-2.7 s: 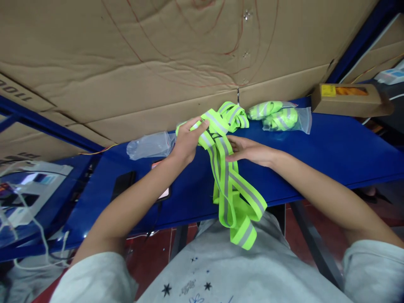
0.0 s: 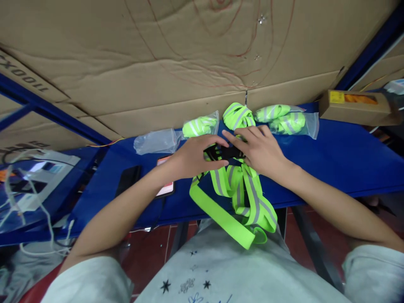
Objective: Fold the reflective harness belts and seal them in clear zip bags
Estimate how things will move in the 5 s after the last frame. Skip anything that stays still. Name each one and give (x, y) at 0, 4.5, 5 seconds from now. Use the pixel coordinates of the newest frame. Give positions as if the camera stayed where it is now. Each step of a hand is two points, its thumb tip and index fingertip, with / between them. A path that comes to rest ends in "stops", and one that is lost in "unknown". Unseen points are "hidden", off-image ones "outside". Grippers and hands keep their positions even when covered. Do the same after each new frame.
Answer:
neon green reflective harness belt: (237, 185) hidden (238, 171)

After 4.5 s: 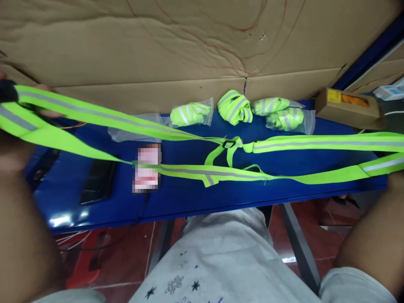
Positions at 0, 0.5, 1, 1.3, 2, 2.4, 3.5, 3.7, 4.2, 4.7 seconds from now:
neon green reflective harness belt: hidden (231, 167) (239, 165) (240, 165) (245, 158) (257, 118) (237, 101) (232, 101) (243, 84) (234, 108)

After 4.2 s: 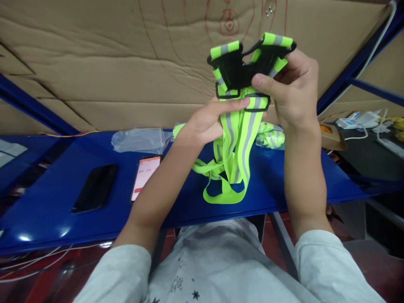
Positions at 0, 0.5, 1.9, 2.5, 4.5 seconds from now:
neon green reflective harness belt: (239, 114) (232, 129) (239, 104) (225, 117) (229, 105)
left hand: (247, 90)/(257, 96) (237, 77)/(249, 83) (249, 110)/(246, 62) (227, 79)/(232, 83) (233, 103)/(224, 71)
right hand: (252, 75)/(255, 60) (247, 109)/(238, 91) (273, 102)/(256, 78) (242, 100)/(225, 91) (227, 97)/(231, 91)

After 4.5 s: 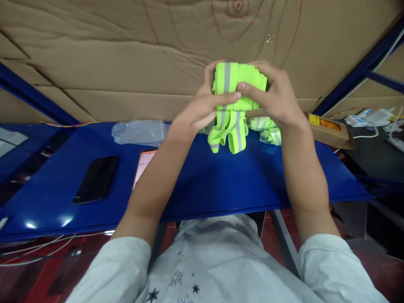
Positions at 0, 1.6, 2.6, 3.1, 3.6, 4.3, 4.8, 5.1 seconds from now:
neon green reflective harness belt: (235, 97) (209, 82) (204, 73) (243, 93) (241, 89) (237, 85) (235, 84) (224, 82)
left hand: (240, 95)/(231, 58) (194, 56)/(203, 46) (184, 37)/(203, 37) unknown
right hand: (234, 87)/(238, 81) (217, 98)/(221, 86) (214, 114)/(215, 113) (247, 88)/(246, 75) (240, 77)/(241, 79) (235, 84)/(241, 71) (235, 91)/(227, 74) (226, 99)/(227, 77)

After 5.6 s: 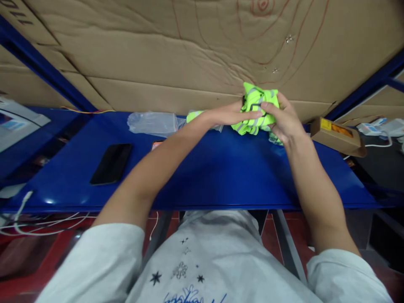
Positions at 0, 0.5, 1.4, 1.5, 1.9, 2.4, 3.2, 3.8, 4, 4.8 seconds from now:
neon green reflective harness belt: (259, 104) (250, 134) (252, 151) (254, 152) (253, 154) (242, 147) (239, 143) (239, 140) (236, 145) (225, 142)
clear zip bag: (161, 125) (163, 126) (221, 147) (220, 149) (225, 151) (220, 146) (209, 144) (205, 147) (203, 151) (204, 142)
left hand: (260, 116)/(265, 108) (170, 134)/(171, 108) (229, 169)/(231, 133) (229, 170)/(229, 137) (232, 173)/(236, 141) (233, 168)/(232, 134) (228, 164)/(228, 132) (231, 160)/(224, 125) (233, 165)/(229, 131) (228, 156)/(226, 123)
right hand: (259, 108)/(264, 97) (249, 131)/(253, 124) (249, 148)/(249, 136) (250, 150)/(252, 139) (248, 154)/(250, 143) (240, 145)/(243, 132) (236, 138)/(244, 134) (238, 139)/(247, 127) (232, 147)/(239, 126) (229, 145)/(231, 131)

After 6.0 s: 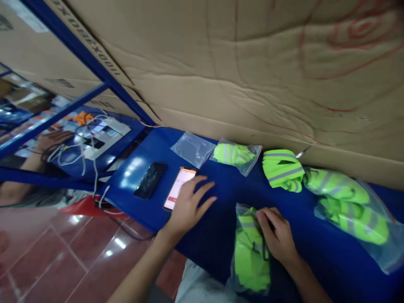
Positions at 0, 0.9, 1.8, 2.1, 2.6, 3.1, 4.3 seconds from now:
neon green reflective harness belt: (251, 251) (241, 253) (230, 255) (226, 258) (224, 256) (227, 253) (229, 256)
clear zip bag: (251, 250) (240, 250) (231, 252) (227, 255) (227, 253) (229, 250) (229, 254)
left hand: (213, 198)/(214, 185) (239, 235)/(234, 226) (230, 229)/(237, 230) (229, 241)/(237, 243) (228, 229)/(228, 225) (228, 222)/(229, 222) (230, 230)/(237, 231)
right hand: (259, 215)/(256, 223) (263, 228)/(262, 232) (249, 242)/(257, 249) (240, 242)/(241, 239) (252, 243)/(257, 241) (254, 235)/(262, 240) (243, 235)/(247, 240)

